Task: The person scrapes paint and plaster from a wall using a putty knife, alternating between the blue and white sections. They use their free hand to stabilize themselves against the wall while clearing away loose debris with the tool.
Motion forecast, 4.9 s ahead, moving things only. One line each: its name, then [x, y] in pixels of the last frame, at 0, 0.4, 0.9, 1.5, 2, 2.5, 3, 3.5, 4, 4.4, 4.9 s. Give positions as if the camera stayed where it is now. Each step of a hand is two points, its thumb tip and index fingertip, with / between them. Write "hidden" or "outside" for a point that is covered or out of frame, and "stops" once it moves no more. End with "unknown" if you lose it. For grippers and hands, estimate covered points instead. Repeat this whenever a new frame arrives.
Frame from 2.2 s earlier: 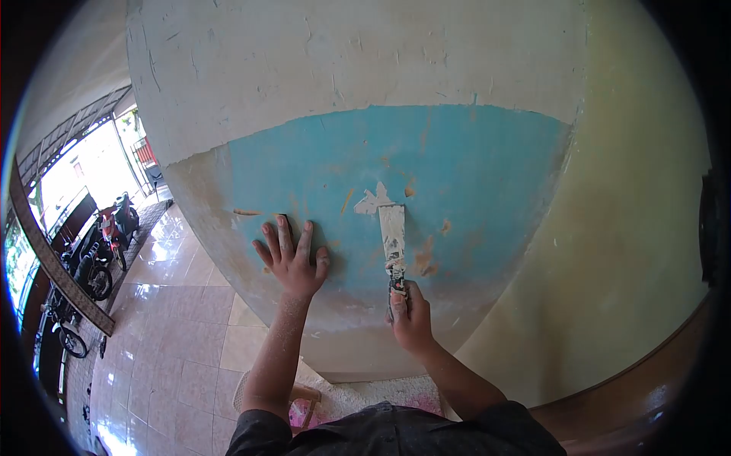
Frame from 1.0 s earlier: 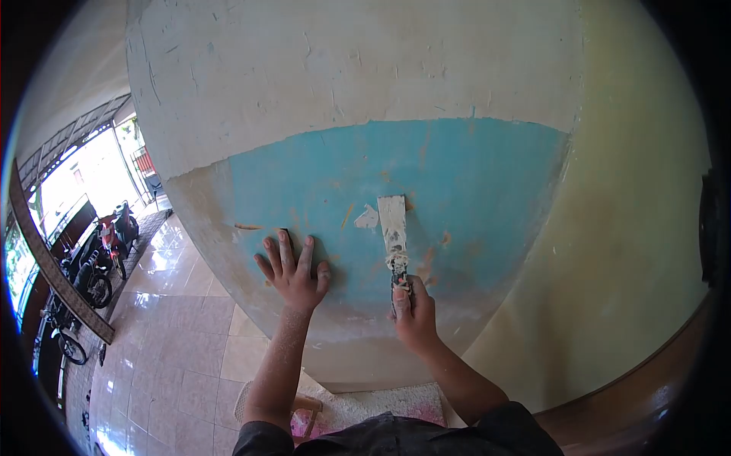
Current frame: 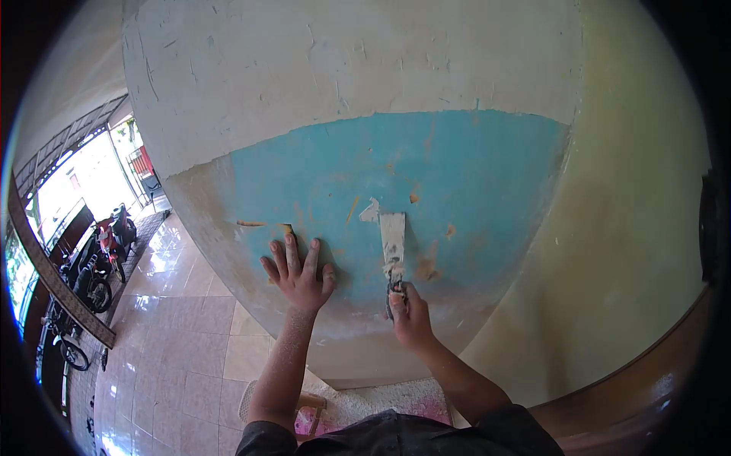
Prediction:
putty knife with orange and black handle: [393, 266] [389, 285] [390, 259] [386, 271] [387, 268] [387, 264] [423, 259] [493, 242] [533, 188] [521, 178] [511, 179]
left hand: [325, 264]/[311, 238] [324, 277]/[315, 252] [326, 280]/[317, 256] [326, 281]/[320, 258] [326, 282]/[321, 260] [326, 282]/[320, 260] [329, 287]/[320, 265] [370, 271]/[359, 240] unknown
right hand: [392, 292]/[392, 291] [390, 305]/[389, 305] [389, 294]/[389, 297] [383, 299]/[383, 301] [381, 300]/[380, 300] [381, 295]/[378, 299] [417, 291]/[411, 293] [484, 272]/[486, 262] [530, 226]/[542, 202] [519, 217]/[530, 191] [512, 220]/[522, 192]

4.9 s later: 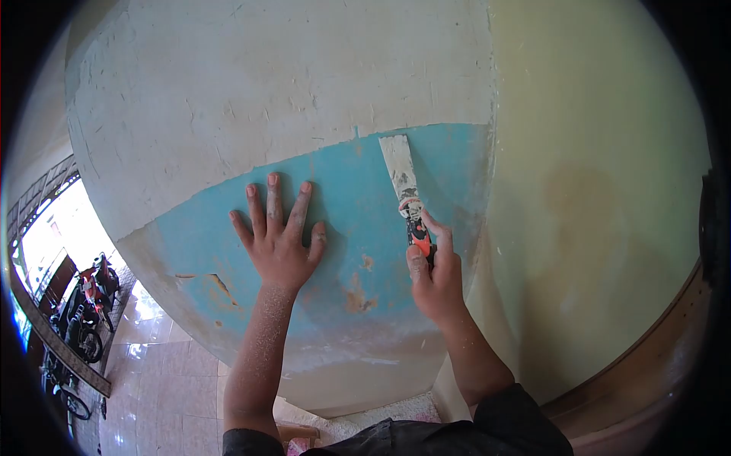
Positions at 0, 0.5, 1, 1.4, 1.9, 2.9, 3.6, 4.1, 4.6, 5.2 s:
putty knife with orange and black handle: [409, 202] [442, 189] [471, 185] [478, 185] [482, 183] [466, 182] [444, 196] [321, 306] [215, 325] [132, 291]
right hand: [414, 246]/[426, 213] [445, 230]/[454, 206] [476, 222]/[482, 201] [483, 220]/[489, 199] [486, 219]/[492, 199] [473, 216]/[473, 193] [463, 241]/[459, 206] [334, 338]/[336, 326] [277, 342]/[268, 308] [272, 154]/[265, 101]

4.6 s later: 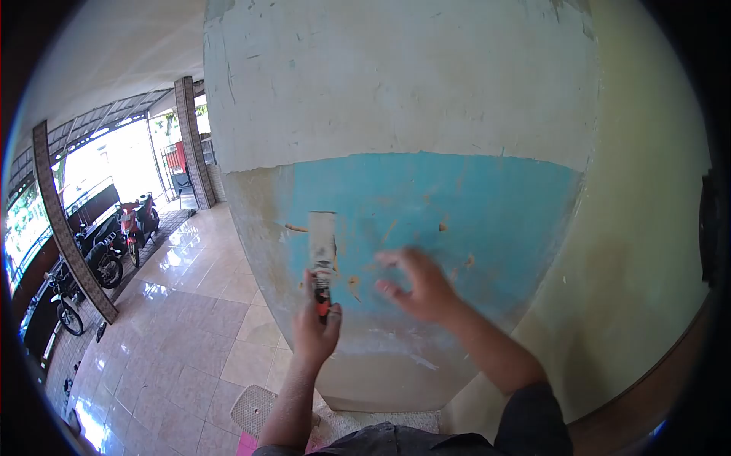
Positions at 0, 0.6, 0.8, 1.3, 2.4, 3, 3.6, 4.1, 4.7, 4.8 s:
putty knife with orange and black handle: [322, 266] [243, 223] [240, 227] [235, 225] [233, 225] [243, 225] [254, 226] [263, 226] [267, 225] [261, 229]
left hand: [335, 307]/[303, 272] [256, 265]/[235, 231] [251, 266]/[230, 233] [244, 263]/[226, 228] [243, 264]/[225, 229] [255, 265]/[235, 228] [265, 266]/[245, 228] [276, 267]/[255, 228] [276, 268]/[257, 228] [269, 268]/[251, 231]
right hand: [382, 282]/[384, 257] [416, 160]/[424, 127] [415, 161]/[422, 129] [410, 166]/[417, 134] [410, 170]/[417, 138] stops

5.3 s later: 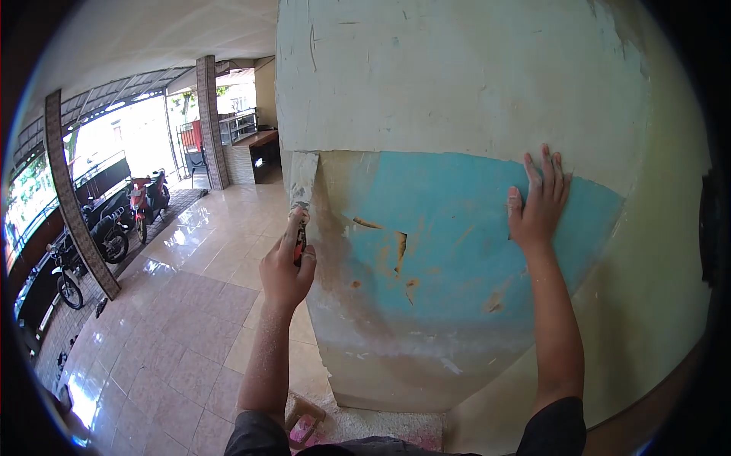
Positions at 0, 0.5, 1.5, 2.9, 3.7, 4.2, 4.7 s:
putty knife with orange and black handle: [299, 206] [345, 207] [518, 249] [552, 205] [549, 197] [544, 194] [532, 190]
left hand: [307, 250]/[296, 207] [348, 256]/[340, 207] [519, 288]/[517, 240] unknown

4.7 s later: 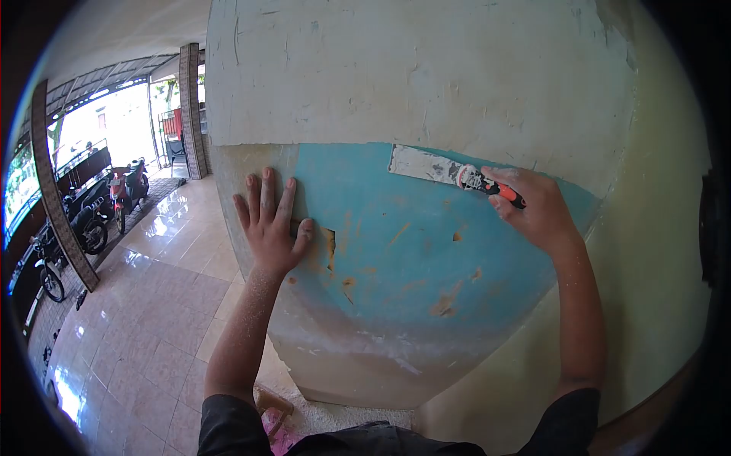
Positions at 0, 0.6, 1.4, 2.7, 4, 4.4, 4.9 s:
putty knife with orange and black handle: [460, 176] [450, 170] [423, 163] [394, 157] [368, 151] [388, 164] [495, 257]
right hand: [495, 200]/[488, 168] [485, 196]/[476, 165] [464, 189]/[451, 157] [431, 181]/[420, 151] [393, 173]/[391, 149] [415, 190]/[416, 166] [491, 276]/[495, 275]

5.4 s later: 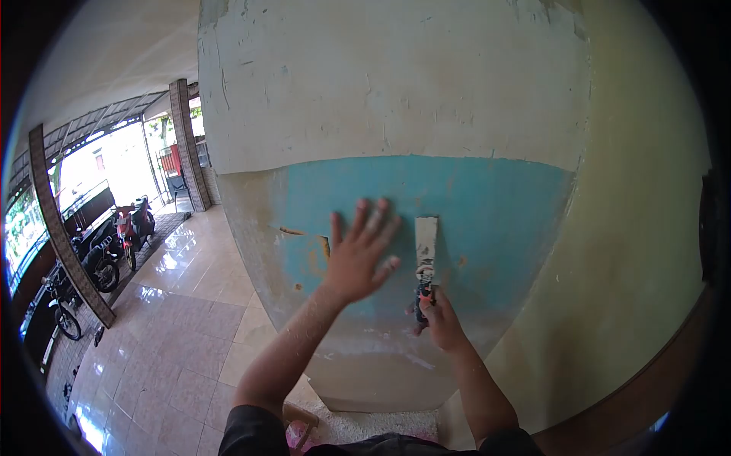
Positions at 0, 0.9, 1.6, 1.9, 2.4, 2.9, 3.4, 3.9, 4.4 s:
putty knife with orange and black handle: [425, 271] [233, 249] [205, 206] [191, 158] [228, 136] [255, 32] [341, 36] [490, 119] [553, 131]
left hand: [393, 261]/[385, 219] [244, 274]/[219, 247] [218, 231]/[199, 205] [199, 187]/[182, 158] [233, 180]/[222, 137] [263, 68]/[259, 29] [348, 50]/[343, 12] [501, 151]/[483, 84] [399, 100]/[411, 53]
right hand: [421, 298]/[417, 297] [405, 265]/[413, 244] [397, 259]/[408, 237] [406, 261]/[413, 240] [481, 159]/[492, 128] [483, 158]/[493, 126] [479, 163]/[491, 127] [484, 196]/[498, 147] [544, 172]/[564, 152]

